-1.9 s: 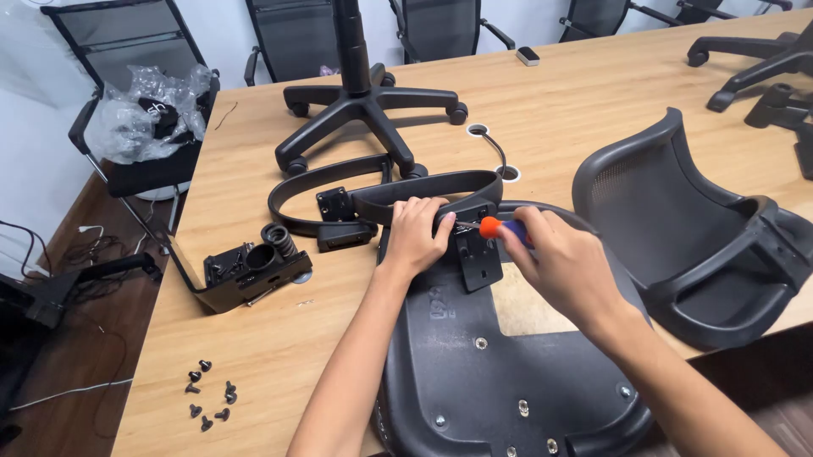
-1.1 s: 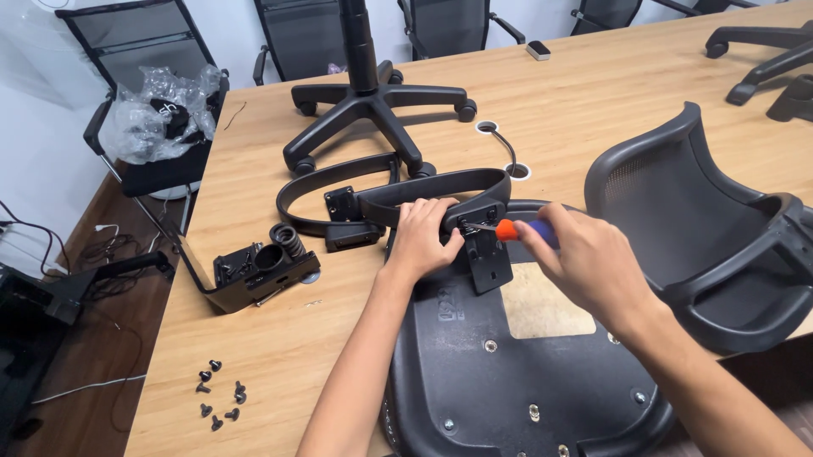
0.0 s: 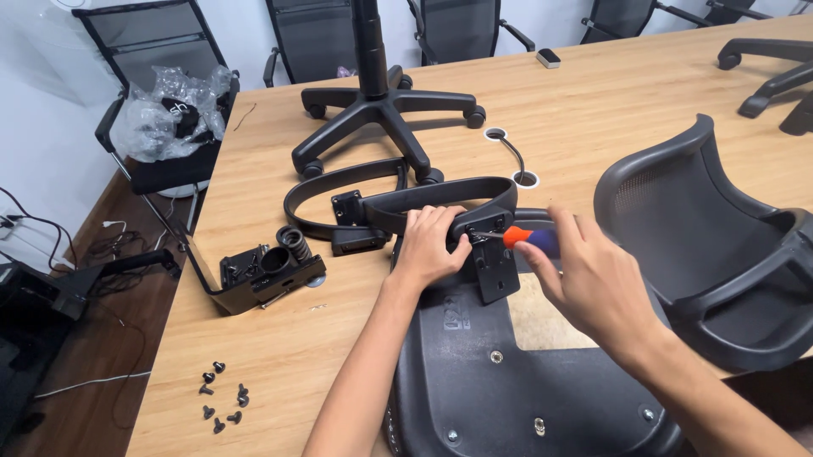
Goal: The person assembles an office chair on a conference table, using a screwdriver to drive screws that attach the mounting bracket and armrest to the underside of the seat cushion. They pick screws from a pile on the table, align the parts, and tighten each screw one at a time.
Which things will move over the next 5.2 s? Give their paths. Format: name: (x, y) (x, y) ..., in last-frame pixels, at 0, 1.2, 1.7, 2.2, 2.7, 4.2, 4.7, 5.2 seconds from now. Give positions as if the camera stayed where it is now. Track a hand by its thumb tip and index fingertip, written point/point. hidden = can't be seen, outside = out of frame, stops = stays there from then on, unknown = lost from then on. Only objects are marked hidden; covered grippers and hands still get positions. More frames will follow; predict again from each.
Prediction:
right hand: (524, 247)/(550, 215) (529, 229)/(546, 228) (520, 257)/(519, 227) (532, 242)/(548, 225) (517, 268)/(521, 242) (523, 264)/(522, 221) (528, 251)/(537, 240) (525, 283)/(514, 254)

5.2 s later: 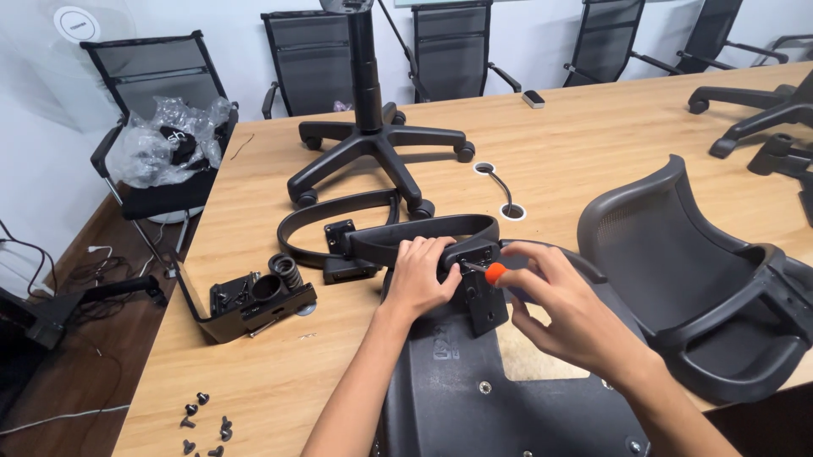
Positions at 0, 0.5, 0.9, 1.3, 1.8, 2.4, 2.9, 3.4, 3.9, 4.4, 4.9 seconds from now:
right hand: (513, 311)/(502, 283) (518, 272)/(526, 257) (516, 292)/(514, 271) (505, 280)/(516, 238) (510, 289)/(509, 268) (516, 270)/(524, 252) (536, 307)/(509, 288) (520, 273)/(527, 254) (536, 300)/(507, 279) (522, 271)/(525, 252) (536, 297)/(505, 271)

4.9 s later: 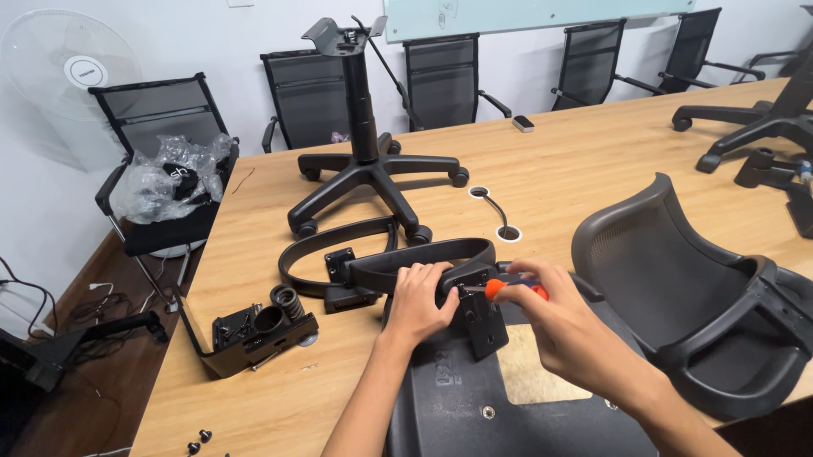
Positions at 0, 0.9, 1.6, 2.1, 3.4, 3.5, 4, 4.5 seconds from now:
orange and blue screwdriver: (498, 291) (497, 294) (505, 287) (512, 285) (516, 281) (518, 282) (459, 279) (312, 347)
small black screw: hidden hidden hidden hidden (473, 283) (474, 284) (405, 280) (271, 363)
left hand: (455, 291)/(450, 268) (455, 291)/(449, 268) (454, 291)/(449, 270) (454, 292)/(448, 270) (478, 296)/(471, 278) (477, 294)/(470, 278) (407, 287)/(405, 276) (276, 369)/(274, 359)
right hand: (530, 320)/(498, 295) (509, 329)/(501, 279) (520, 312)/(511, 275) (527, 289)/(530, 267) (537, 300)/(533, 285) (541, 303)/(537, 284) (483, 299)/(485, 273) (331, 355)/(330, 329)

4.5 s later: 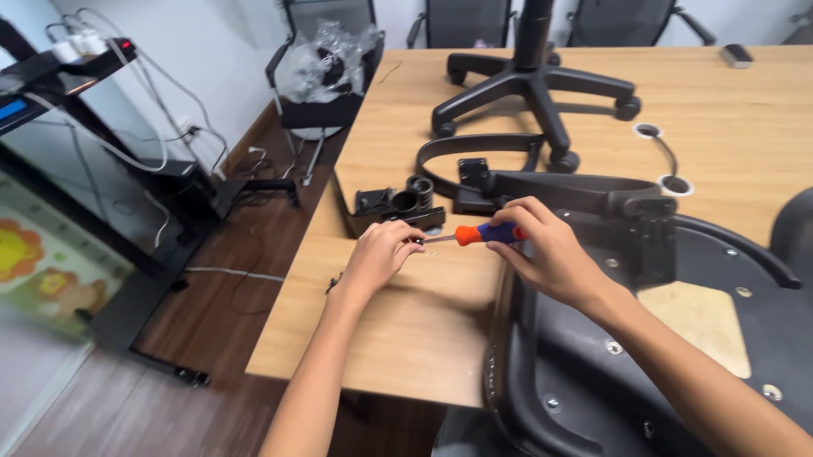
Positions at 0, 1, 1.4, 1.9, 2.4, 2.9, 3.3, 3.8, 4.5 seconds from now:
orange and blue screwdriver: (473, 235) (391, 267) (408, 258) (557, 214) (745, 231) outside (799, 271) outside (810, 298)
black loop armrest with mounting plate: (578, 196) (578, 196) (578, 196) (578, 196) (591, 201) (590, 203) (594, 201) (635, 201) (634, 200)
small black screw: (418, 241) (357, 284) hidden hidden hidden hidden hidden hidden hidden
left hand: (421, 248)/(420, 239) (360, 291)/(360, 282) (370, 266)/(371, 259) (491, 202)/(501, 198) (653, 204)/(654, 194) (683, 224)/(647, 208) (683, 230)/(656, 211) (701, 251)/(684, 228) (696, 248)/(695, 224)
right hand: (488, 248)/(494, 224) (401, 270)/(404, 251) (420, 262)/(424, 243) (574, 226)/(591, 203) (766, 251)/(808, 238) outside outside outside outside

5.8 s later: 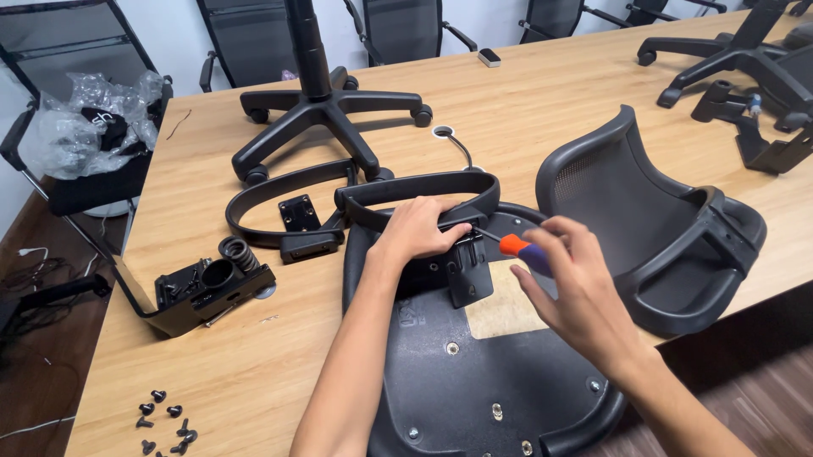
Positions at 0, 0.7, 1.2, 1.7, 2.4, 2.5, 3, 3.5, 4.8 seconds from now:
right hand: (516, 269)/(530, 233) (515, 282)/(533, 230) (524, 280)/(531, 257) (523, 281)/(542, 244) (527, 276)/(532, 246) (518, 274)/(539, 227) (531, 291)/(525, 264) (526, 274)/(532, 241) (549, 290)/(526, 258)

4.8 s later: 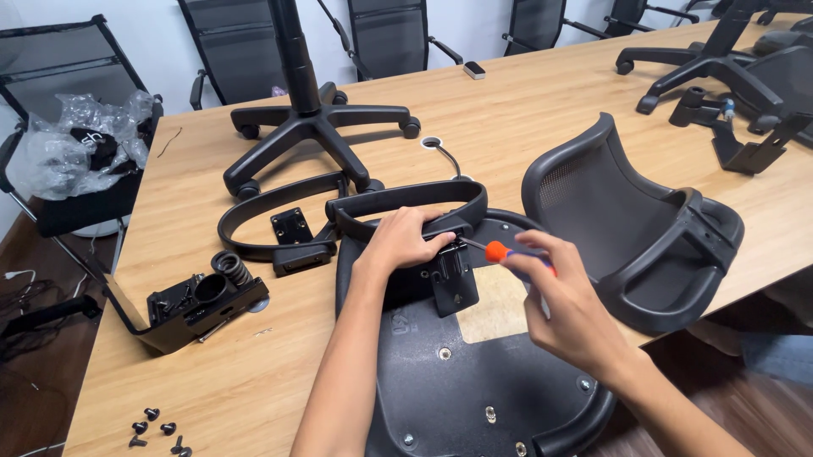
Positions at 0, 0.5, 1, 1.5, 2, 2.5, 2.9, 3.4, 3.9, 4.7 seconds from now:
right hand: (534, 291)/(510, 261) (510, 280)/(514, 255) (516, 267)/(528, 236) (500, 282)/(511, 240) (519, 280)/(516, 250) (516, 260)/(529, 230) (521, 282)/(507, 248) (517, 267)/(523, 241) (537, 252)/(541, 239) (534, 247)/(541, 238)

